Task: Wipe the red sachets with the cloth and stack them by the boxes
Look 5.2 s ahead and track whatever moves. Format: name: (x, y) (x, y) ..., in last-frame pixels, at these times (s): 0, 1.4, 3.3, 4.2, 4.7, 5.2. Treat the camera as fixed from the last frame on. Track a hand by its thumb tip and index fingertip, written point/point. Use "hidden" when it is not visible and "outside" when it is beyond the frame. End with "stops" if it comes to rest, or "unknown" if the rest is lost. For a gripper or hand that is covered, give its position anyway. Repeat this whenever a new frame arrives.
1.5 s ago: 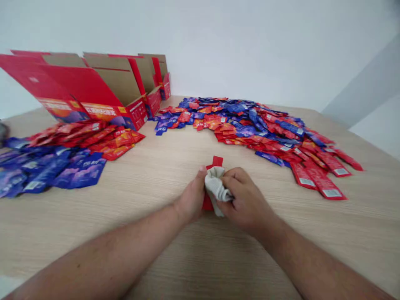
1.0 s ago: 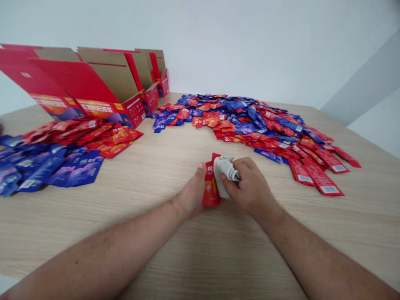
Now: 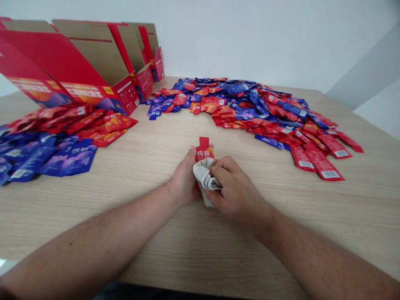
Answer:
white cloth: (205, 177) (209, 177) (240, 150) (223, 158) (222, 162) (207, 181)
red sachet: (204, 160) (205, 160) (209, 169) (211, 180) (209, 185) (199, 164)
left hand: (195, 147)/(216, 146) (200, 147)/(221, 149) (211, 150)/(205, 151) (209, 153)/(227, 164) (209, 152)/(229, 168) (194, 143)/(211, 149)
right hand: (210, 186)/(207, 182) (209, 182)/(208, 180) (232, 153)/(232, 145) (220, 162)/(224, 160) (220, 164)/(223, 163) (207, 186)/(207, 182)

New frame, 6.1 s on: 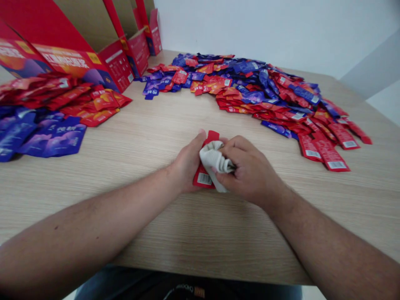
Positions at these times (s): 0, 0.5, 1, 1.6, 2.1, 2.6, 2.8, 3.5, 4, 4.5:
white cloth: (214, 162) (208, 169) (229, 142) (217, 158) (240, 135) (219, 156) (231, 143) (220, 154) (214, 161) (244, 137)
red sachet: (202, 165) (206, 147) (211, 171) (206, 169) (202, 161) (205, 168) (216, 163) (207, 162) (204, 161) (202, 146)
left hand: (205, 130)/(227, 142) (203, 132)/(221, 141) (217, 139)/(235, 151) (209, 134)/(226, 142) (200, 118)/(217, 144) (211, 127)/(216, 139) (217, 135)/(233, 141) (209, 132)/(225, 139) (205, 132)/(230, 141) (206, 132)/(212, 129)
right hand: (216, 170)/(214, 166) (211, 179)/(210, 176) (228, 147)/(230, 146) (219, 165)/(218, 162) (238, 134)/(238, 131) (221, 160)/(223, 155) (228, 146)/(232, 145) (220, 159)/(220, 156) (215, 168)/(215, 165) (241, 134)/(242, 138)

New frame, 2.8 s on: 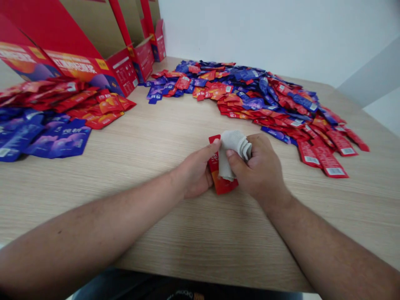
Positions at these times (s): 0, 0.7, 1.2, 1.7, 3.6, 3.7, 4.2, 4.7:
white cloth: (233, 148) (221, 159) (216, 166) (244, 143) (233, 147) (234, 147) (231, 146) (228, 149)
red sachet: (217, 167) (209, 166) (206, 165) (204, 150) hidden hidden hidden hidden
left hand: (219, 140)/(234, 147) (211, 137)/(227, 144) (207, 137)/(231, 146) (208, 137)/(214, 134) unknown
right hand: (229, 151)/(233, 150) (221, 163)/(222, 161) (217, 172)/(216, 169) (241, 140)/(243, 143) (235, 143)/(234, 145) stops

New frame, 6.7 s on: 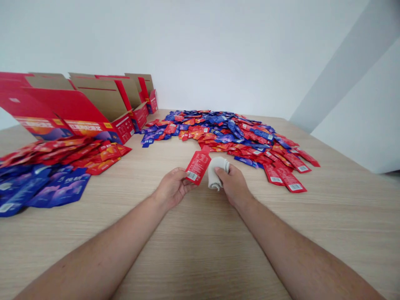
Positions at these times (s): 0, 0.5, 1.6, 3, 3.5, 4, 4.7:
white cloth: (216, 171) (211, 178) (203, 185) (207, 176) (200, 187) (199, 190) (195, 196)
red sachet: (198, 167) (197, 175) hidden (196, 192) (192, 192) (191, 194) (191, 182)
left hand: (189, 175)/(187, 172) (199, 178)/(198, 173) unknown
right hand: (215, 167)/(213, 166) (209, 174)/(208, 173) (204, 184)/(203, 180) (205, 181)/(206, 178) (199, 191)/(199, 186) (199, 195)/(197, 191) (197, 201)/(195, 197)

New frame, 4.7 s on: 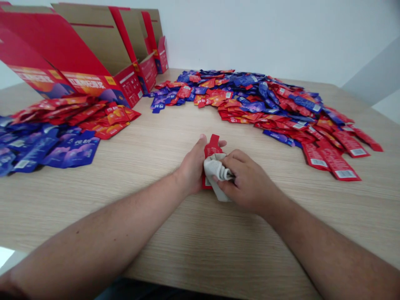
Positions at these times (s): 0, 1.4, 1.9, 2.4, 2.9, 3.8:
white cloth: (216, 172) (218, 172) (215, 177) (214, 183) (214, 178) (217, 184)
right hand: (217, 178)/(215, 173) (217, 179)/(217, 176) (215, 183)/(215, 180) (215, 188)/(215, 187) (215, 184)/(214, 181) (218, 190)/(218, 188)

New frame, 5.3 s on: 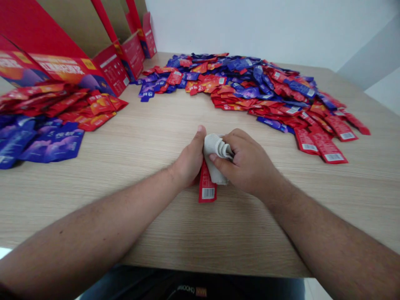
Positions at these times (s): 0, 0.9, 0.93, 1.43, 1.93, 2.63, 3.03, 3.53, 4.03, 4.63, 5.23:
white cloth: (216, 153) (212, 154) (213, 150) (228, 136) (212, 153) (215, 147) (202, 168) (223, 139) (202, 167) (205, 168) (206, 169)
red sachet: (207, 177) (202, 165) (204, 166) (195, 168) (198, 162) (203, 154) (204, 144) (210, 164) (203, 143) (204, 145) (207, 147)
left hand: (204, 125)/(225, 134) (206, 137)/(216, 130) (206, 136)/(218, 130) (199, 114)/(209, 133) unknown
right hand: (210, 155)/(213, 155) (210, 159)/(210, 155) (210, 155)/(210, 151) (225, 133)/(229, 130) (210, 155)/(212, 154) (209, 153)/(210, 150) (205, 171)/(202, 168) (217, 144)/(218, 142) (205, 169)/(203, 166) (207, 170)/(205, 167) (209, 169)/(206, 166)

